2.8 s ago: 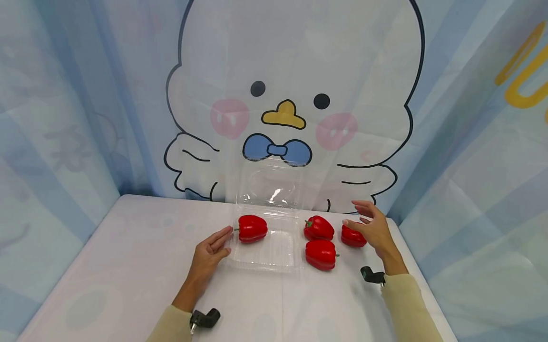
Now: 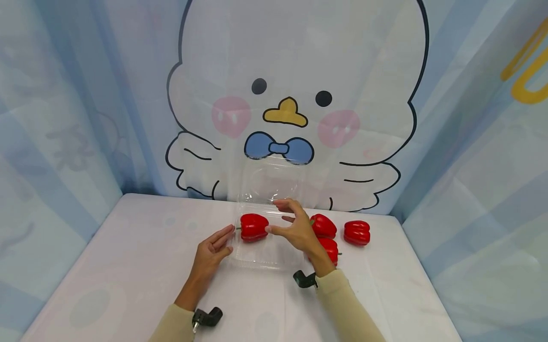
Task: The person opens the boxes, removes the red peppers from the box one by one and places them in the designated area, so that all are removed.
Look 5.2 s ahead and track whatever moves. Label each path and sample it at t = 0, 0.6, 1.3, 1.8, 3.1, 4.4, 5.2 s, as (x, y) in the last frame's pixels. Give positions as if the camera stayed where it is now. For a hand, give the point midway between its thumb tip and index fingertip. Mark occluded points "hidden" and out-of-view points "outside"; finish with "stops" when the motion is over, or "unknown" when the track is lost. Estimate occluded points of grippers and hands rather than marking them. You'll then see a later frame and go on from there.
red bell pepper: (254, 227) (254, 227) (253, 228) (254, 229) (270, 226) (289, 223) (305, 221)
right hand: (272, 214) (263, 219) (256, 222) (256, 225) (272, 223) (292, 221) (308, 219)

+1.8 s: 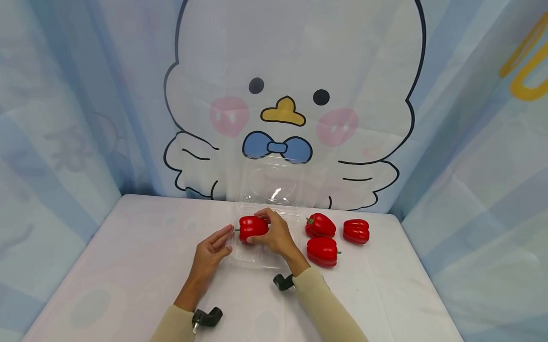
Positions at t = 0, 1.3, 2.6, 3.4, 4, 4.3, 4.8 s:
red bell pepper: (253, 229) (269, 226) (288, 222) (304, 221) (319, 223) (325, 224) (337, 225)
right hand: (254, 225) (271, 222) (291, 220) (307, 219) (322, 220) (329, 221) (340, 222)

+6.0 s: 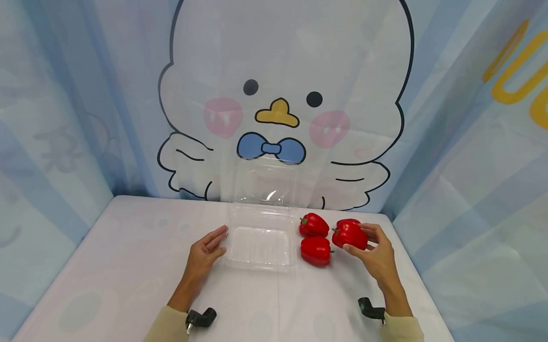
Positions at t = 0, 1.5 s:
red bell pepper: (349, 237) (354, 250)
right hand: (353, 233) (356, 245)

